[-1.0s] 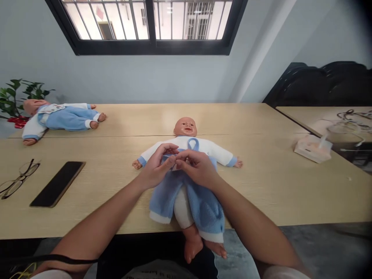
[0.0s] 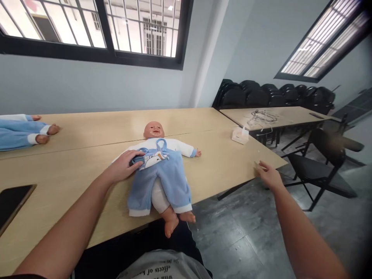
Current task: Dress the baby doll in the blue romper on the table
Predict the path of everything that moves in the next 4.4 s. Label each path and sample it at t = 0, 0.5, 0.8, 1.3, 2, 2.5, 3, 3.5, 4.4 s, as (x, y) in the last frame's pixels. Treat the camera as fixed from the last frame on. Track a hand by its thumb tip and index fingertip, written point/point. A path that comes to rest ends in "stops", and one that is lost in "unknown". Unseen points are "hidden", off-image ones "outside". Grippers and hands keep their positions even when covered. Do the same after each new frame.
left hand: (144, 162)/(146, 155) (145, 171)/(145, 155) (146, 168)/(143, 161) (142, 166)/(143, 166) (147, 167)/(145, 170) (145, 169)/(146, 170) (146, 173)/(149, 167) (152, 170)/(150, 171) (151, 170)/(144, 176)
right hand: (258, 165)/(257, 167) (227, 161)/(225, 155) (149, 166)/(147, 154) (147, 172)/(149, 166) (150, 164)/(150, 160) (152, 159)/(153, 161) (153, 157)/(156, 160) (154, 152)/(152, 156) (157, 152)/(157, 156)

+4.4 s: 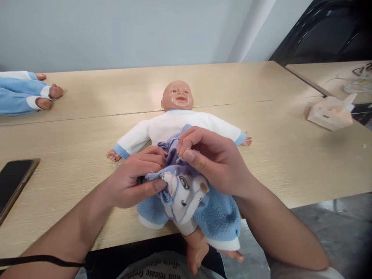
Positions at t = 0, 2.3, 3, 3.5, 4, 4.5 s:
blue romper: (187, 190) (183, 184) (187, 192) (190, 205) (198, 208) (204, 211)
left hand: (168, 184)/(153, 190) (161, 169)/(157, 172) (166, 178)/(169, 161) (157, 157)/(168, 153) (165, 163)/(177, 157) (171, 187)/(181, 173)
right hand: (182, 153)/(182, 158) outside (172, 170)/(178, 164) (174, 207)/(168, 172) (177, 214)/(172, 181) (181, 215)/(173, 186)

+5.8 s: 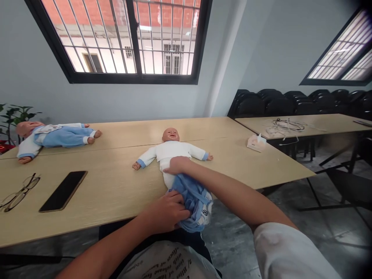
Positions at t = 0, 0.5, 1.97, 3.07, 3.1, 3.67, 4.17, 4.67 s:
baby doll in white clothes: (174, 154) (174, 145) (170, 148) (168, 147) (168, 147) (168, 150) (170, 149) (172, 150)
blue romper: (193, 203) (179, 191) (160, 190) (155, 180) (154, 180) (169, 156) (171, 155) (172, 159)
left hand: (180, 219)/(183, 218) (168, 209)/(168, 209) (141, 179)/(140, 179) (151, 183)/(141, 167) (151, 184)/(141, 167) (148, 183)/(139, 173) (149, 192)/(147, 182) (179, 157)/(178, 145)

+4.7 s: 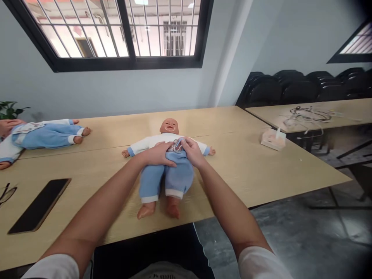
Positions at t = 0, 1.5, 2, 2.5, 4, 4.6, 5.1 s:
blue romper: (168, 167) (165, 170) (167, 177) (170, 184) (170, 167) (168, 166) (171, 164)
left hand: (177, 164)/(176, 147) (173, 163)/(174, 162) unknown
right hand: (181, 140)/(176, 143) (179, 147)/(172, 153) (174, 183)/(176, 178) (182, 144)/(176, 141) (176, 151)/(181, 149) (173, 155)/(180, 150) (179, 145)/(174, 149)

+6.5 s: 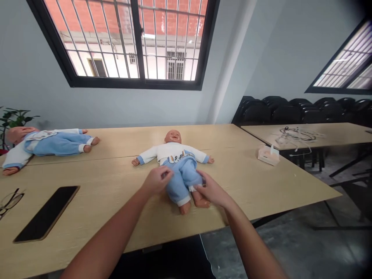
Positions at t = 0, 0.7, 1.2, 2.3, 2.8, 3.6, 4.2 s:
baby doll in white clothes: (176, 162) (177, 161) (177, 160) (179, 163) (185, 167) (175, 165) (171, 165)
blue romper: (181, 173) (181, 171) (183, 167) (184, 167) (184, 168) (176, 175) (167, 175)
left hand: (173, 176)/(173, 179) (167, 171)/(164, 171) (176, 183)/(175, 181) (178, 176)/(172, 180) (171, 167)/(168, 169) (153, 184)/(147, 176) (154, 217)/(149, 199)
right hand: (195, 184)/(195, 170) (190, 200)/(192, 189) (204, 176)/(207, 172) (208, 159)/(212, 162) (213, 199)/(221, 194) (202, 183)/(198, 181) (186, 173)/(183, 177)

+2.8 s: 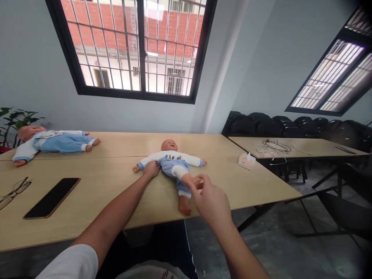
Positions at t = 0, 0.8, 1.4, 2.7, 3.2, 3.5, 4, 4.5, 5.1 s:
baby doll in white clothes: (172, 163) (165, 164) (162, 164) (161, 169) (163, 169) (166, 168) (168, 171) stops
blue romper: (174, 167) (164, 169) (158, 170) (155, 174) (158, 174) (163, 173) stops
left hand: (162, 166)/(160, 167) (145, 176)/(141, 170) (144, 201)/(142, 188) (116, 198)/(121, 195) (161, 216)/(160, 203) (175, 202)/(175, 192) (154, 161)/(153, 162) (152, 160)/(153, 160) (150, 160)/(150, 161)
right hand: (189, 183)/(196, 181) (185, 176)/(183, 175) (174, 169)/(171, 173) (181, 172)/(180, 174) (165, 178)/(174, 168) (175, 179)/(177, 167) (160, 161)/(162, 157) (161, 160)/(160, 159) (159, 161)/(156, 158)

